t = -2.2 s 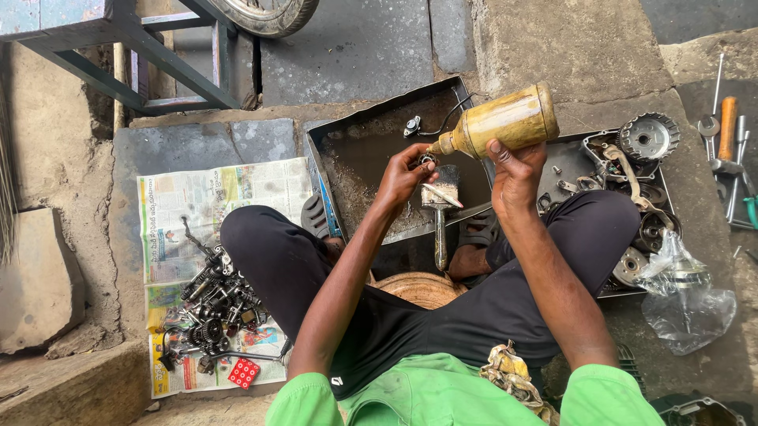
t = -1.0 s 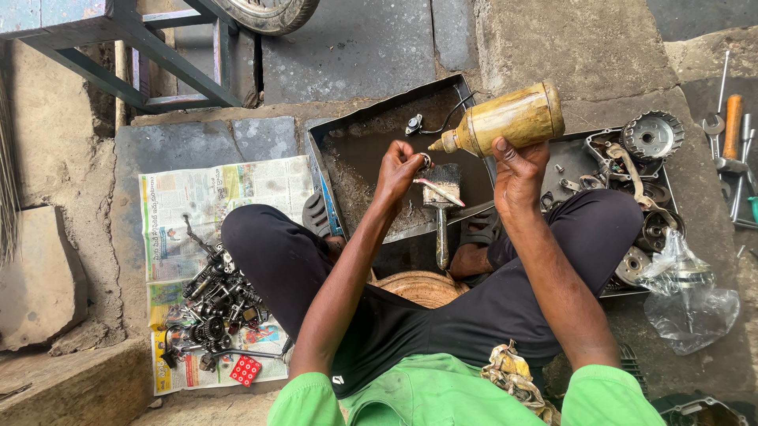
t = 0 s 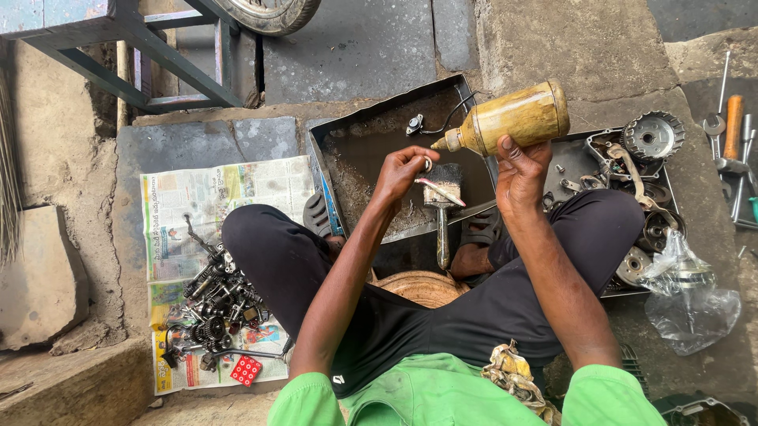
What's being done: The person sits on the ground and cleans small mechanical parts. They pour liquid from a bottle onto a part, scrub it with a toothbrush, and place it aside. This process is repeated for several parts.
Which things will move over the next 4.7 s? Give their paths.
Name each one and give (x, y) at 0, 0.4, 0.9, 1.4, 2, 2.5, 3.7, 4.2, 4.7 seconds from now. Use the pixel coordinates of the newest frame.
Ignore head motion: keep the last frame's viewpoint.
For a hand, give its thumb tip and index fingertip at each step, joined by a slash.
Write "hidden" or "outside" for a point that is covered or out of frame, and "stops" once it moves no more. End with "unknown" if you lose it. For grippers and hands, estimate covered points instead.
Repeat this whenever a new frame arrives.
yellow squeeze bottle: (510, 121) (520, 114) (531, 108) (538, 120) (581, 95) (586, 96) (606, 84) (622, 74) (635, 64)
small metal ring bearing: (426, 164) (434, 163) (439, 152) (452, 164) (479, 142) (485, 147) (497, 133) (512, 127) (518, 120)
left hand: (425, 161)/(432, 155) (431, 156)/(432, 151) (439, 153)/(426, 142) (447, 166)/(451, 159) (477, 142)/(475, 131) (485, 145)/(486, 138) (496, 135)/(481, 110) (510, 131)/(499, 102) (516, 123)/(499, 100)
right hand: (508, 138)/(524, 116) (517, 132)/(532, 113) (526, 129)/(540, 110) (533, 140)/(546, 117) (577, 115)/(590, 90) (584, 116)/(597, 92) (603, 105)/(616, 80) (616, 95)/(629, 72) (628, 86)/(642, 62)

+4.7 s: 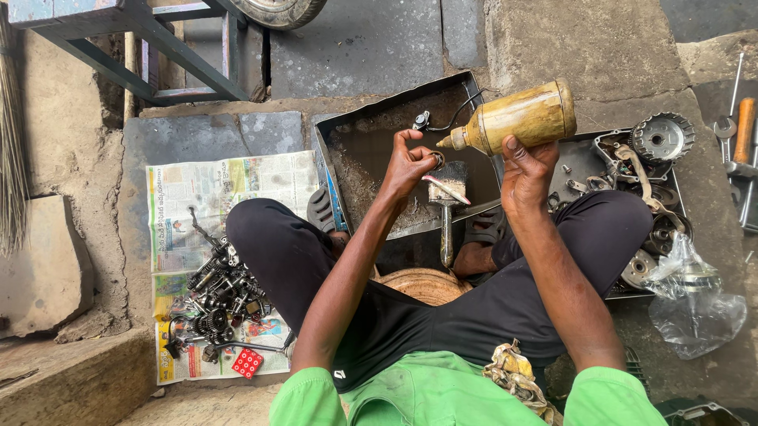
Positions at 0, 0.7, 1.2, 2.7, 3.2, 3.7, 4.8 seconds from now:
yellow squeeze bottle: (518, 120) (541, 102) (545, 100) (617, 81) (611, 83) (588, 89) (592, 106)
small metal ring bearing: (436, 159) (450, 146) (453, 144) (471, 130) (467, 133) (467, 126) hidden
left hand: (432, 161)/(418, 138) (448, 147)/(434, 125) (451, 145)/(434, 127) (474, 128)/(449, 107) (468, 134)/(458, 123) (464, 129)/(471, 108) (453, 136)/(464, 125)
right hand: (508, 142)/(528, 116) (532, 124)/(551, 98) (537, 119)/(556, 93) (585, 114)/(614, 83) (579, 119)/(611, 85) (564, 126)/(598, 95) (629, 99)/(580, 97)

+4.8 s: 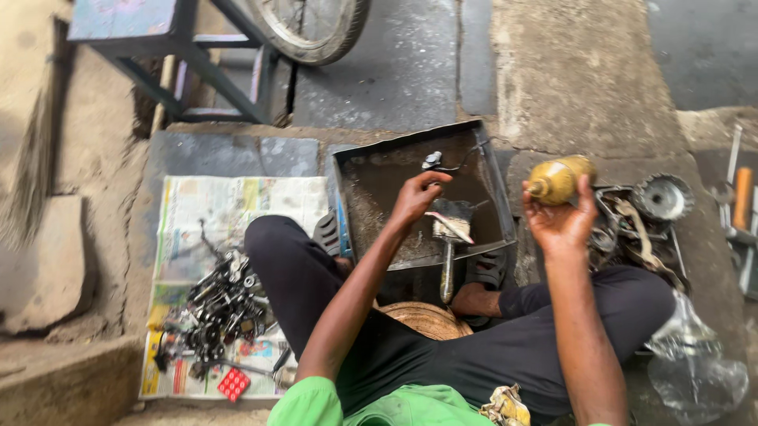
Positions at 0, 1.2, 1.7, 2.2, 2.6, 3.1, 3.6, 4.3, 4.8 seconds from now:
yellow squeeze bottle: (559, 179) (527, 176) (503, 171) (502, 171) (504, 171) (531, 157) (517, 172) hidden hidden
small metal ring bearing: hidden (418, 194) (421, 194) (420, 193) (419, 194) (402, 191) (397, 188) stops
left hand: (437, 189)/(447, 180) (418, 193)/(406, 175) (420, 195)/(405, 181) (420, 193)/(405, 175) (420, 194)/(404, 175) (403, 190)/(385, 171) (398, 188)/(379, 165) stops
right hand: (588, 178)/(551, 168) (551, 178)/(520, 168) (492, 186)/(521, 165) (487, 186)/(521, 164) (486, 185)/(520, 164) (548, 153)/(526, 152) (514, 156)/(522, 169) (497, 184)/(499, 175) (482, 191)/(485, 189)

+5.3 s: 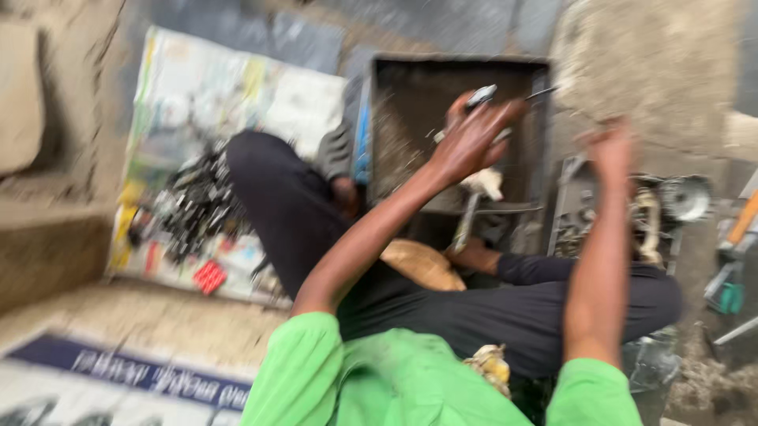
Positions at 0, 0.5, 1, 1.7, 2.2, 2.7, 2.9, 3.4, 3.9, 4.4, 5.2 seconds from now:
small metal ring bearing: (375, 150) (295, 173) (228, 192) hidden hidden hidden hidden hidden hidden hidden hidden
small black switch with wire: (482, 96) (482, 96) (482, 96) (482, 96) (498, 92) (500, 118) (484, 117) (458, 128) (450, 117) (435, 114) (436, 115)
white and pink toothbrush: (476, 169) (476, 169) (476, 169) (476, 169) (476, 169) (476, 169) (476, 169) (476, 169) (479, 158) (439, 156) (451, 141)
left hand: (512, 138)/(520, 89) (226, 164)/(223, 164) (208, 178)/(180, 194) (494, 82)/(513, 58) (509, 87)/(517, 78) (496, 123)/(514, 101) (486, 118)/(498, 104) (468, 113)/(479, 107) (444, 77)/(477, 90) (429, 75)/(453, 104) (423, 79)/(450, 101)
right hand: (578, 129)/(604, 110) (593, 125)/(594, 133) (601, 133)/(609, 126) (545, 129)/(558, 115) (584, 137)/(592, 131) (523, 166)/(524, 149) (518, 168)/(518, 155) (498, 156)/(504, 152) (490, 174)/(492, 169) (448, 176)/(449, 167) (450, 171)/(450, 165)

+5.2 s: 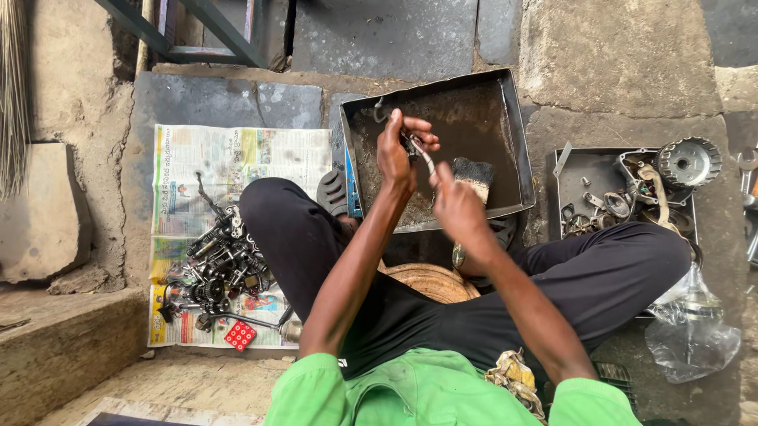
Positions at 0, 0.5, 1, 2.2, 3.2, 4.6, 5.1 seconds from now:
small black switch with wire: (410, 142) (416, 143) (416, 138) (414, 144) (409, 146) (463, 165) (441, 153)
white and pink toothbrush: (429, 162) (422, 166) (423, 169) (424, 165) (426, 157) (480, 129) (458, 150)
left hand: (390, 114)/(419, 127) (405, 112)/(436, 128) (408, 113)/(442, 132) (402, 118)/(435, 123) (391, 114)/(422, 116) (452, 128)/(453, 134) (429, 127)/(453, 142)
right hand: (436, 190)/(433, 185) (436, 196)/(433, 186) (430, 188)/(432, 179) (430, 191)/(430, 178) (429, 186)/(431, 186) (474, 165)/(468, 163) (472, 188)/(468, 145)

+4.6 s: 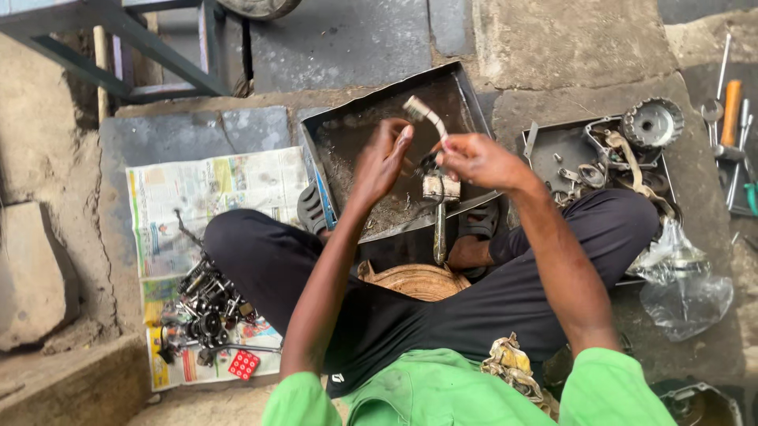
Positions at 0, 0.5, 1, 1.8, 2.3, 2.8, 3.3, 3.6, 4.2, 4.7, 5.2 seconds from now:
yellow squeeze bottle: hidden hidden hidden hidden hidden hidden hidden hidden hidden (506, 141) (586, 86)
small black switch with wire: (429, 162) (406, 153) (392, 148) (392, 154) (387, 154) (383, 156) (386, 150) (388, 155) (392, 158) (399, 139) (418, 150)
white and pink toothbrush: (437, 124) (419, 148) (409, 148) (400, 152) (394, 166) (391, 170) (461, 120) (453, 132) (455, 140) stops
left hand: (407, 129)/(412, 134) (389, 129)/(417, 140) (365, 124)/(397, 127) (367, 130)/(396, 136) (367, 130)/(386, 133) (371, 137)/(387, 141) (368, 135)/(394, 127) (377, 138)/(394, 130) (391, 140)/(401, 145) (401, 145)/(402, 123) (406, 146)/(424, 141)
right hand: (438, 160)/(433, 159) (441, 183)/(428, 142) (427, 177)/(415, 142) (418, 190)/(406, 149) (427, 202)/(402, 164) (420, 204)/(394, 166) (475, 161)/(470, 121) (473, 140)/(465, 109) (487, 172)/(489, 161) (506, 141)/(521, 136) (610, 73)/(568, 81)

